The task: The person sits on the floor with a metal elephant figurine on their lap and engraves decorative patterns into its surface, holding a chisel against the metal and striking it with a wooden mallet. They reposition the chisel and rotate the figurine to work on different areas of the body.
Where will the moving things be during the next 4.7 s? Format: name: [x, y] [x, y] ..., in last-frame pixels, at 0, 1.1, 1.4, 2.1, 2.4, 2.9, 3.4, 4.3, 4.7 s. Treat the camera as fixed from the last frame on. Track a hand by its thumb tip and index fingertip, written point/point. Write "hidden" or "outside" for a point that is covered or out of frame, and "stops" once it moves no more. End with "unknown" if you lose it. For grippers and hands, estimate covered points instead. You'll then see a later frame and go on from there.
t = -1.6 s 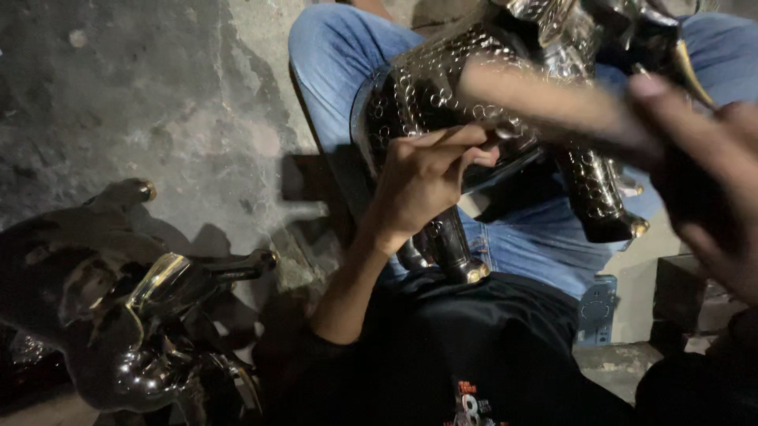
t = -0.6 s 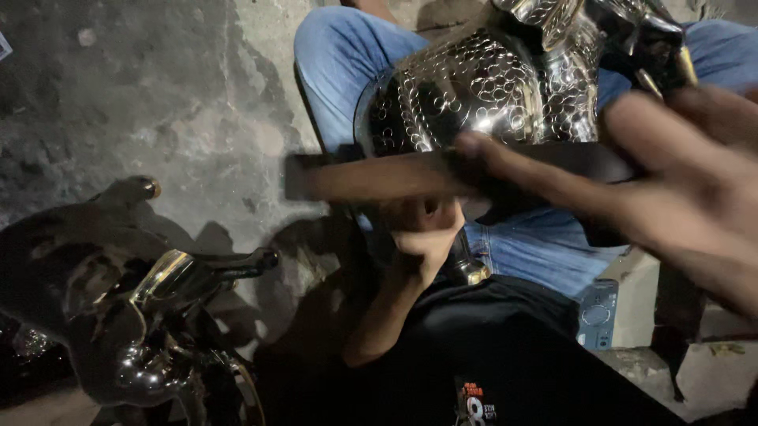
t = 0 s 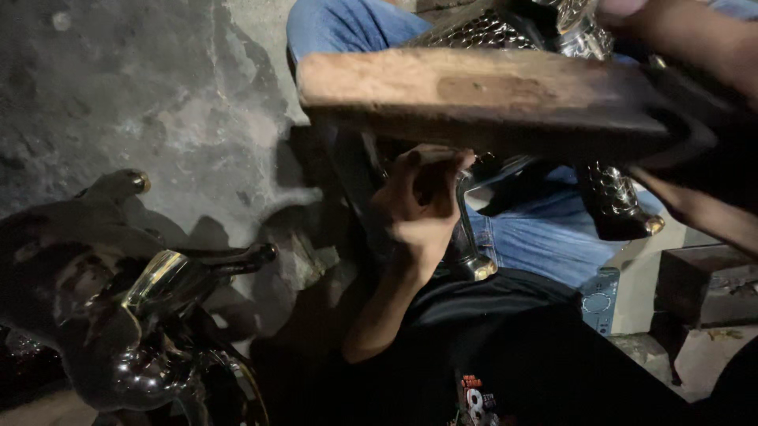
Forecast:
metal chisel with red band: [436, 157] hidden hidden [465, 101] [548, 150] [547, 172] [548, 174] [508, 131] [453, 140]
flat wooden mallet: [509, 104] [505, 115] [504, 157] [687, 128] [666, 233] [666, 185] [630, 211] [747, 151] [562, 93]
left hand: [458, 154]/[446, 152] [451, 166]/[466, 154] [427, 158]/[444, 148] [488, 138]/[493, 119] [534, 158]/[567, 142] [530, 163]/[570, 161] [520, 154]/[571, 153] [476, 143]/[497, 131] [453, 153]/[464, 147]
right hand: [607, 136]/[589, 68] [598, 153]/[548, 103] [578, 161]/[556, 102] [615, 192]/[619, 167] [612, 239]/[610, 235] [616, 238]/[615, 217] [615, 254]/[642, 215] [672, 199]/[670, 132] [631, 135]/[615, 71]

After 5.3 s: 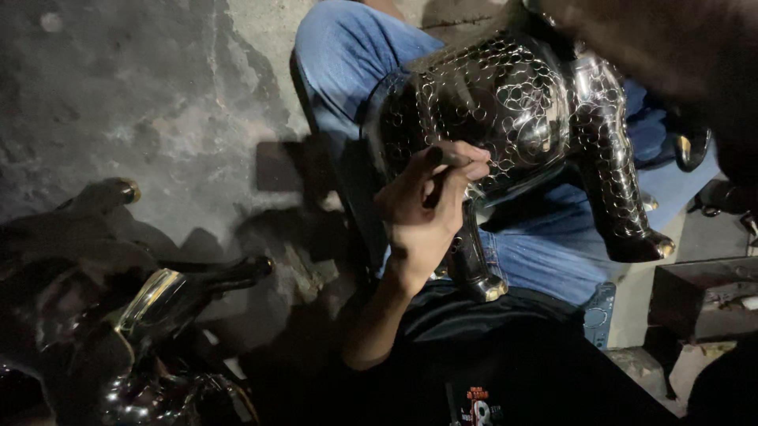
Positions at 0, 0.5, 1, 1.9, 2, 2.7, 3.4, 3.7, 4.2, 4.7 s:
metal chisel with red band: [452, 157] [443, 179] [500, 148] [555, 176] [558, 178] [559, 195] [551, 167] [537, 157] [500, 141] [411, 133]
flat wooden mallet: [675, 53] [527, 135] [742, 131] [710, 172] [721, 194] [705, 257] [708, 158] outside [708, 32] [618, 24]
left hand: [465, 162]/[471, 152] [480, 167]/[478, 171] [489, 154]/[502, 151] [507, 176]/[559, 162] [526, 176]/[578, 155] [530, 185]/[573, 175] [480, 172]/[547, 152] [481, 165]/[521, 144] [473, 161]/[488, 143] [430, 142]/[425, 131]
right hand: [571, 74]/[554, 16] [597, 92]/[592, 38] [621, 94]/[628, 45] [684, 236]/[673, 214] [710, 240]/[671, 221] [634, 227]/[677, 187] [683, 225]/[753, 164] [680, 197]/[670, 123] [649, 155]/[611, 94] [637, 127]/outside

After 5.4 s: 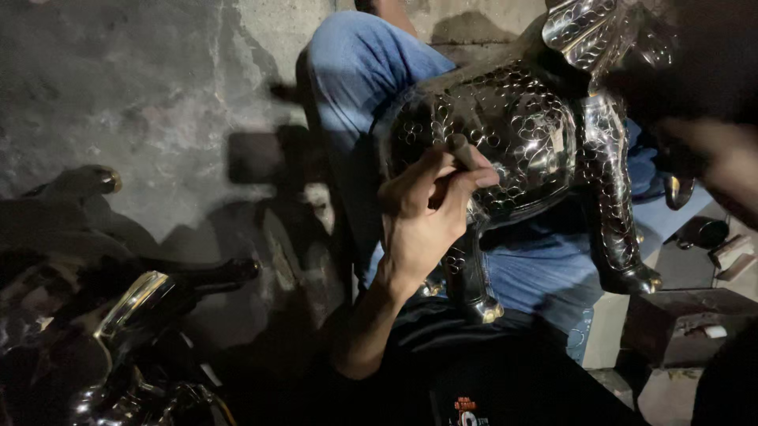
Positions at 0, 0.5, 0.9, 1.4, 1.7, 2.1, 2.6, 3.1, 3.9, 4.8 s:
metal chisel with red band: [468, 156] [493, 167] [512, 174] [544, 192] [538, 180] [557, 184] [558, 210] [553, 216] [533, 158] [459, 134]
flat wooden mallet: [699, 71] [560, 130] [617, 156] [661, 181] [724, 207] [699, 237] [678, 251] [661, 262] [688, 202] [654, 139]
left hand: [473, 166]/[474, 162] [493, 174]/[496, 157] [499, 180]/[514, 159] [502, 183]/[538, 184] [494, 182]/[529, 171] [546, 186]/[584, 166] [530, 211]/[580, 199] [498, 184]/[573, 199] [505, 165]/[532, 142] [476, 142]/[485, 148]
right hand: [623, 133]/[653, 35] [619, 138]/[639, 45] [631, 167]/[653, 74] [657, 248]/[688, 166] [659, 254]/[692, 169] [649, 248]/[699, 204] [670, 280]/[695, 256] [651, 265]/[669, 237] [648, 222]/[659, 182] [595, 119]/[583, 79]

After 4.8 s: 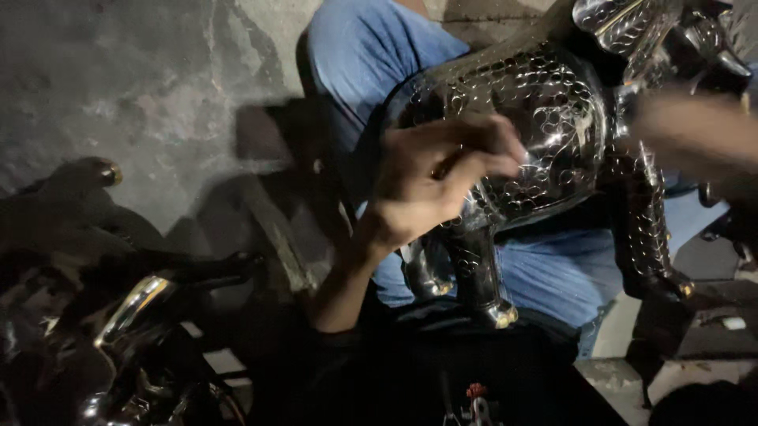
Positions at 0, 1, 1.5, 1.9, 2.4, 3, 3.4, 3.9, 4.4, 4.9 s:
metal chisel with red band: [483, 137] [525, 120] [577, 124] [587, 168] [559, 178] [605, 196] [588, 211] [602, 169] [505, 123] [521, 120]
flat wooden mallet: [708, 140] [619, 35] outside [713, 175] [672, 206] outside [675, 266] [702, 226] outside [578, 72]
left hand: [502, 146]/[513, 154] [521, 149]/[531, 156] [540, 147]/[559, 126] [547, 163]/[589, 154] [555, 200]/[548, 191] [576, 195]/[659, 178] [563, 190]/[640, 202] [545, 155]/[598, 157] [526, 143]/[524, 137] [530, 127]/[523, 103]
right hand: [638, 115]/[625, 67] [693, 45]/outside [753, 140]/[750, 89] [737, 220]/[756, 174] [725, 242]/[750, 203] [690, 256]/outside [698, 253]/[737, 232] [700, 249]/outside [706, 151]/[706, 112] [651, 48]/[601, 3]

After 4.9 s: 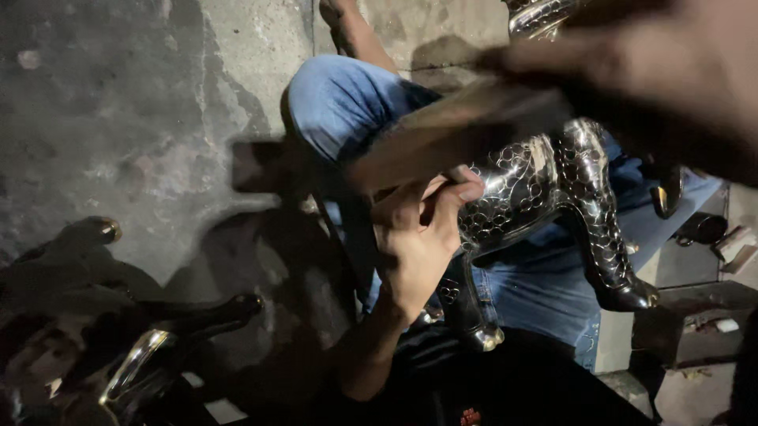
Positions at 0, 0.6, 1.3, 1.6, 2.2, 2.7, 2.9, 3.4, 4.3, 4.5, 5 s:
metal chisel with red band: [456, 175] [483, 171] [495, 170] [471, 188] [517, 167] [530, 184] [552, 185] [554, 204] [513, 165] [419, 179] [398, 236]
flat wooden mallet: [509, 124] [574, 104] [681, 48] [559, 132] outside [612, 164] [632, 164] [666, 209] outside outside outside
left hand: [466, 179]/[453, 164] [480, 176]/[486, 178] [482, 187]/[497, 159] [468, 194]/[477, 200] [502, 183]/[520, 160] [518, 193]/[533, 173] [526, 194]/[554, 173] [535, 210]/[559, 199] [534, 192]/[543, 189] [451, 190]/[429, 166] [424, 241]/[404, 222]
right hand: [562, 104]/[519, 70] [661, 132]/[617, 60] [650, 103]/[653, 12] [635, 123]/[591, 13] [672, 206]/[669, 160] [682, 226]/[686, 166] [666, 246]/[670, 146] [676, 272]/[710, 191] [724, 294]/outside [721, 273]/outside outside

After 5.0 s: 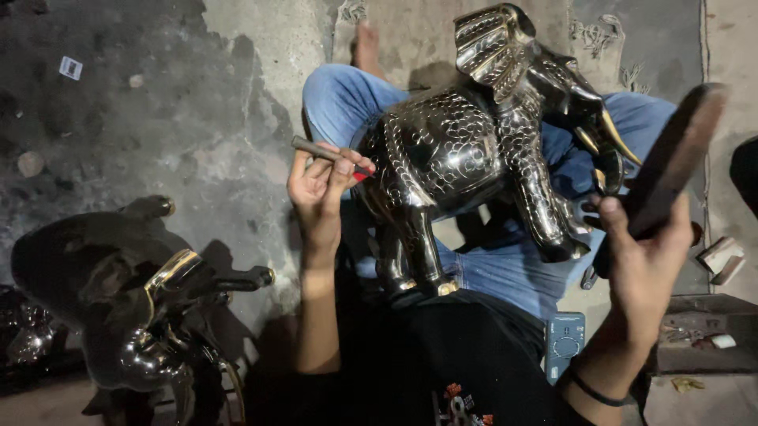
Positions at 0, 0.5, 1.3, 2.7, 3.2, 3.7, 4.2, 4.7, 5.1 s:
metal chisel with red band: [332, 156] [361, 112] [381, 48] [511, 79] [517, 77] [526, 89] [525, 91] [529, 86] [524, 104]
flat wooden mallet: [666, 178] [664, 205] [649, 148] [642, 101] [662, 87] [652, 60] [575, 82] [605, 70] [674, 62]
left hand: [346, 159]/[337, 150] [377, 118]/[369, 110] [403, 59]/[401, 49] [497, 94]/[506, 82] [510, 93]/[510, 82] [512, 104]/[520, 91] [514, 100]/[523, 93] [515, 106]/[539, 56] [504, 110]/[518, 102]
right hand: [605, 195]/[636, 182] [647, 190]/[681, 182] [635, 143]/[649, 134] [601, 131]/[617, 115] [630, 110]/[625, 99] [610, 101]/[632, 80] [595, 130]/[600, 62] [612, 115]/[618, 56] [600, 121]/[626, 60]

